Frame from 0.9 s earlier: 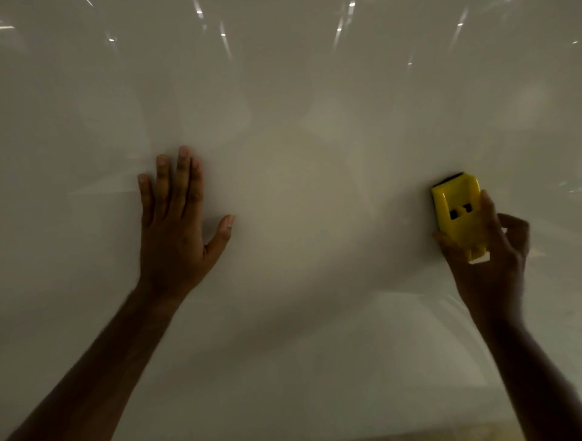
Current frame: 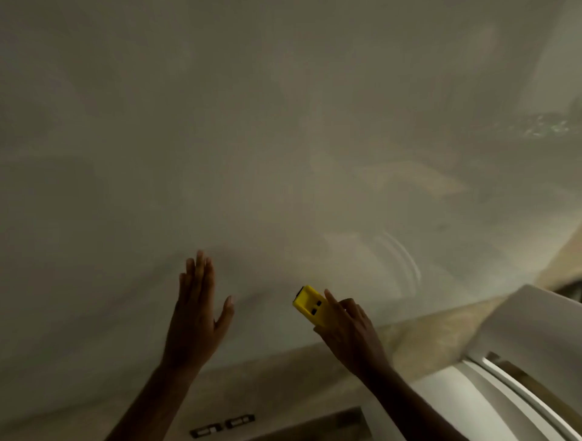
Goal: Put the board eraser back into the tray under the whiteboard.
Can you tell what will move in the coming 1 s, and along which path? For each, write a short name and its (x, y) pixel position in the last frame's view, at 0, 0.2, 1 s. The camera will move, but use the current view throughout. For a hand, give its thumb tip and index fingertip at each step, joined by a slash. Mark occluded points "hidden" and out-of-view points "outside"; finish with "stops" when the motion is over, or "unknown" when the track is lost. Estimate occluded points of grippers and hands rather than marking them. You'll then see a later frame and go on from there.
yellow board eraser: (317, 308) (359, 336) outside
left hand: (232, 296)/(208, 260) (295, 341)/(281, 303) (370, 437)/(361, 386)
right hand: (317, 328)/(329, 290) (357, 357)/(369, 323) outside

